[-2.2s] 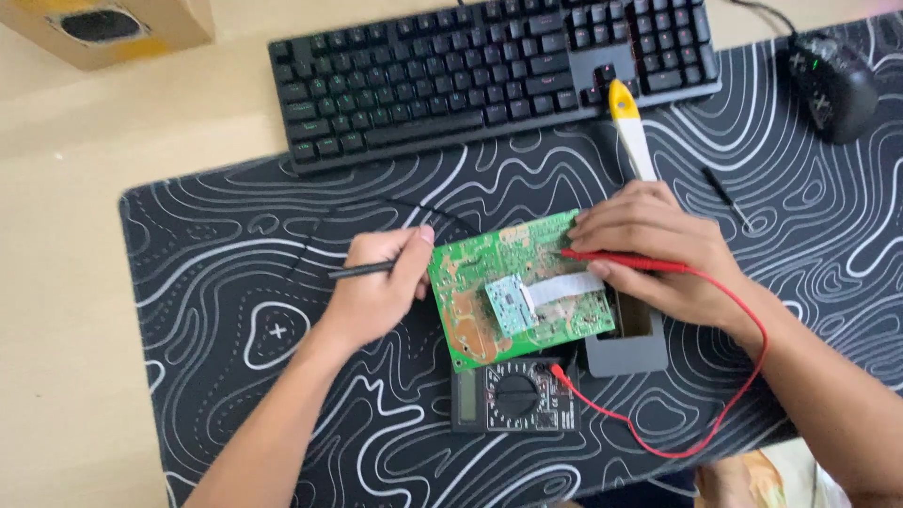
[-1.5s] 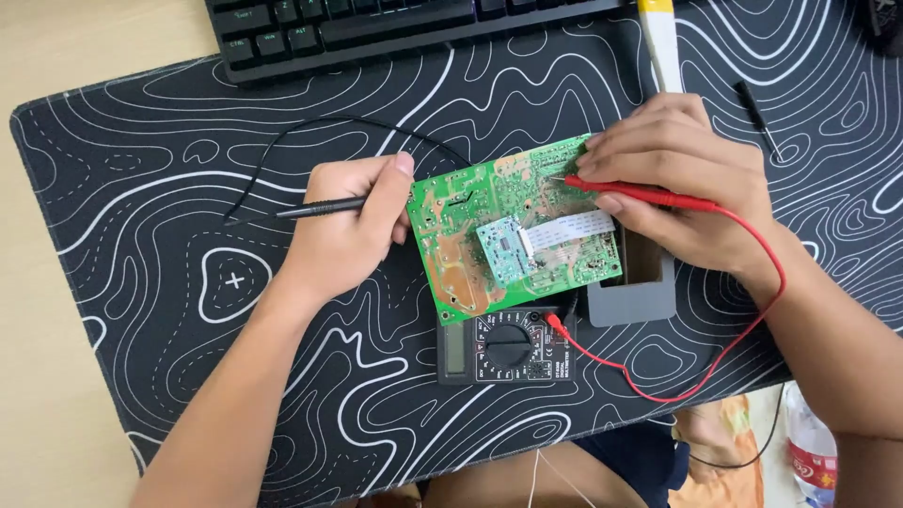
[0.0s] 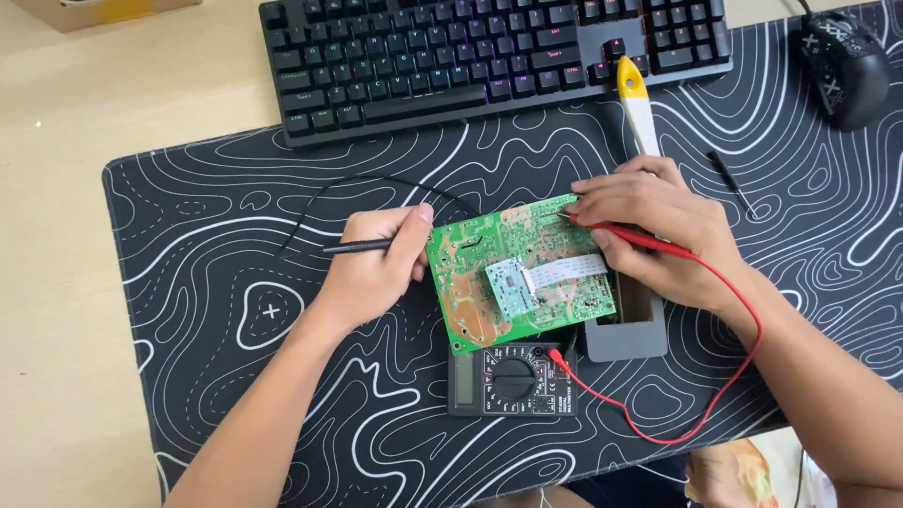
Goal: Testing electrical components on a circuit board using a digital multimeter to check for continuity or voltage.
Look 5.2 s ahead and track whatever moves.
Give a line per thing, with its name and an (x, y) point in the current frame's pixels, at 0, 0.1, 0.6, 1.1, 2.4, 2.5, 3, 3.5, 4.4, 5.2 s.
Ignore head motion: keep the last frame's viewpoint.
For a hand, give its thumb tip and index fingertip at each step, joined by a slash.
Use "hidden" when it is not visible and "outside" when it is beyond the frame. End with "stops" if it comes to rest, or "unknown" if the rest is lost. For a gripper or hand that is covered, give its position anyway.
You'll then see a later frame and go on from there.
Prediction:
red multimeter probe: (638, 238) (638, 241) (642, 240) (648, 239) (657, 234) (648, 242) (630, 239) (642, 237) stops

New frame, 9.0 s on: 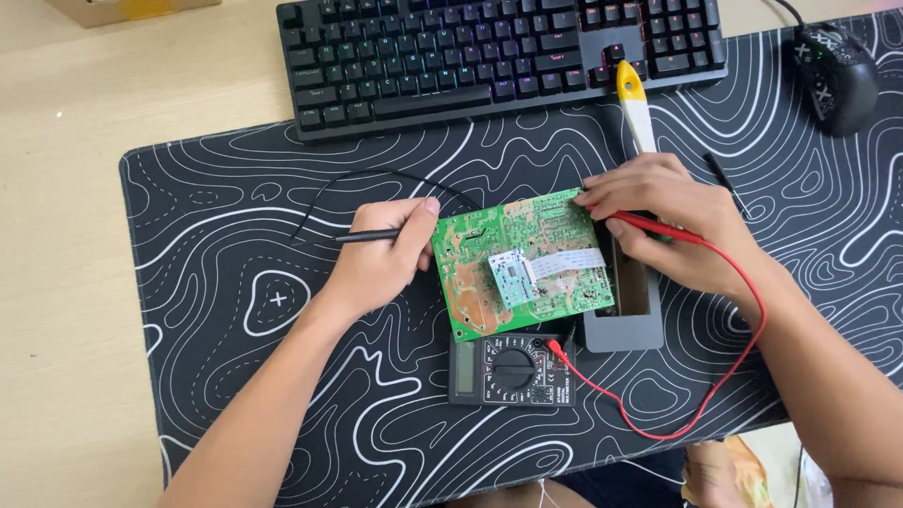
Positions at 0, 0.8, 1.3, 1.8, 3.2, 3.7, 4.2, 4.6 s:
right hand: (608, 219)/(595, 221) (595, 223)/(583, 220) (601, 217)/(595, 220) (588, 230)/(577, 225) (594, 225)/(585, 222) stops

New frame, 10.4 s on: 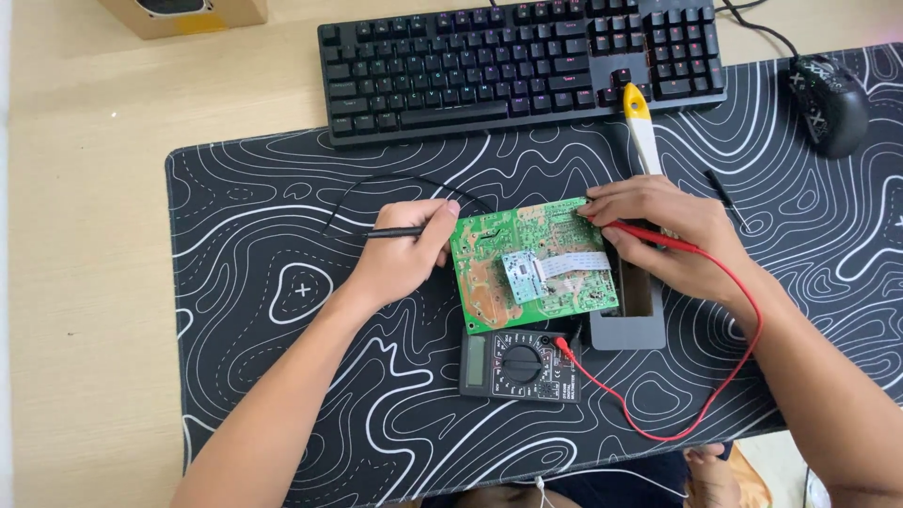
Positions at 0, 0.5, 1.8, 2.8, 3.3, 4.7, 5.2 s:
red multimeter probe: (649, 236) (656, 235) (664, 230) (666, 250) (642, 261) (487, 271) (484, 267)
black multimeter probe: (401, 231) (401, 234) (408, 212) stops
left hand: (456, 208)/(434, 251) (457, 208)/(434, 252) (457, 215)/(447, 248) (461, 206)/(442, 269) (499, 264)/(467, 296) (507, 253)/(511, 235) (502, 249)/(504, 231)
right hand: (610, 233)/(595, 226) (615, 231)/(601, 227) (616, 225)/(607, 224) (608, 242)/(601, 238) (590, 263)/(611, 247) (582, 251)/(565, 200) (591, 331)/(565, 189)

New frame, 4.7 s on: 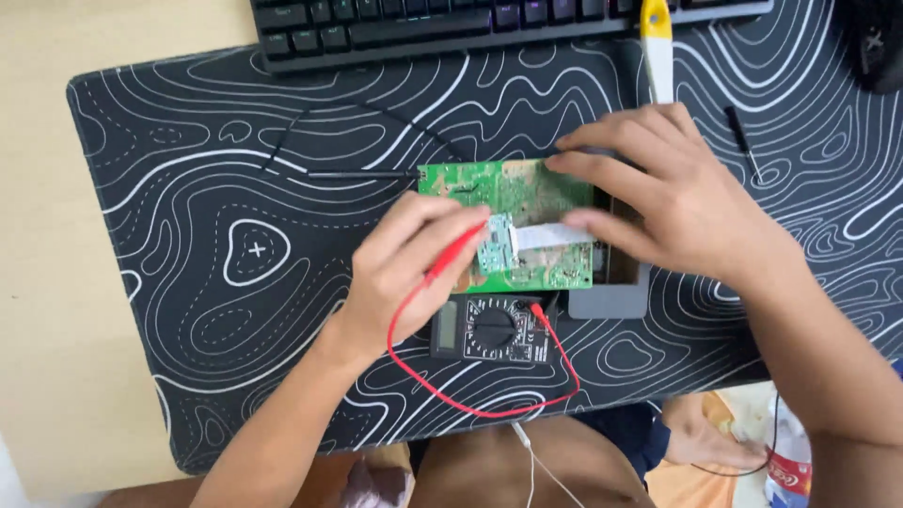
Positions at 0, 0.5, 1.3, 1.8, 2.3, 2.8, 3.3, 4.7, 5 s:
right hand: (567, 224)/(553, 158) (569, 306)/(554, 143) (580, 297)/(563, 148) stops

